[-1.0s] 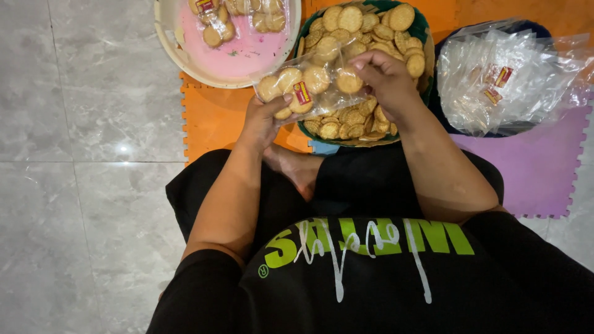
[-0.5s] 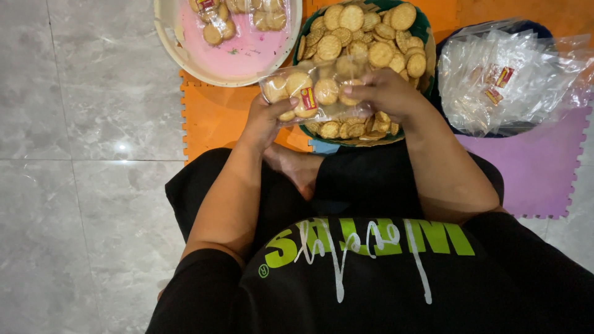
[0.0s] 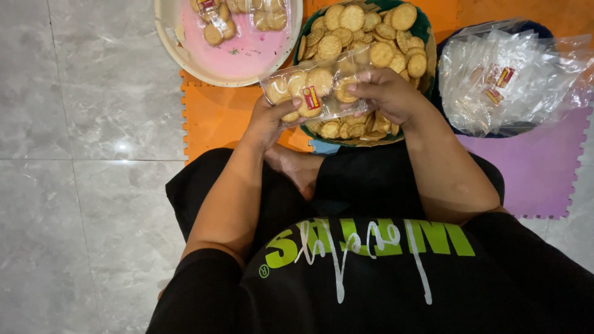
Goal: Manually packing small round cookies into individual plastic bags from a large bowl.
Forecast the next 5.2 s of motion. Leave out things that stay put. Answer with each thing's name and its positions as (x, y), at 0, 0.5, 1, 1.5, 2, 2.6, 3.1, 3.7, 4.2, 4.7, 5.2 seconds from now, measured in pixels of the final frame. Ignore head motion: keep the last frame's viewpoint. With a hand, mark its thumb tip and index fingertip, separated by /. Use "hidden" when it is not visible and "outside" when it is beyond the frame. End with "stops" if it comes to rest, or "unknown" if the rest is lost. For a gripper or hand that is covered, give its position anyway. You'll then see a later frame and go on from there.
clear plastic bag of round cookies with red label: (316, 91) (324, 116) (325, 110) (324, 110) (325, 112) (325, 114) (329, 106) (336, 113) (338, 109) stops
left hand: (300, 100)/(292, 94) (311, 130)/(311, 105) (317, 126)/(316, 103) (316, 121)/(316, 100) (320, 119)/(321, 102) (325, 122)/(322, 103) (330, 109)/(323, 94) (331, 77)/(333, 78) (313, 67)/(317, 77) (324, 73)/(327, 77) (318, 65)/(320, 75)
right hand: (349, 88)/(347, 88) (352, 106)/(351, 97) (344, 114)/(346, 107) (343, 102)/(352, 100) (343, 102)/(345, 97) (342, 109)/(342, 98) (343, 81)/(354, 51) (334, 83)/(339, 73) (353, 66)/(351, 71) (334, 77)/(347, 72) (349, 66)/(351, 70)

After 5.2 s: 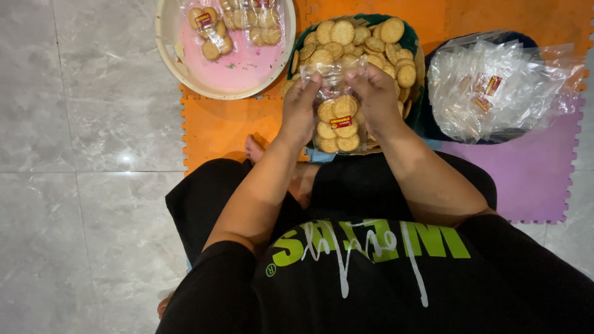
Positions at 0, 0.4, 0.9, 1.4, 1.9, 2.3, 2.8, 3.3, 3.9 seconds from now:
left hand: (314, 73)/(317, 83) (321, 80)/(321, 83) (317, 73)/(323, 78) (309, 74)/(316, 82) (327, 82)/(329, 88) (309, 74)/(312, 87) (313, 76)/(314, 90) (335, 83)/(329, 87) (317, 75)/(320, 86)
right hand: (344, 74)/(346, 78) (331, 83)/(340, 82) (344, 78)/(344, 81) (349, 66)/(342, 75) (348, 69)/(353, 80) (349, 69)/(355, 78) (338, 80)/(340, 87) (342, 78)/(346, 81) (341, 75)/(346, 82)

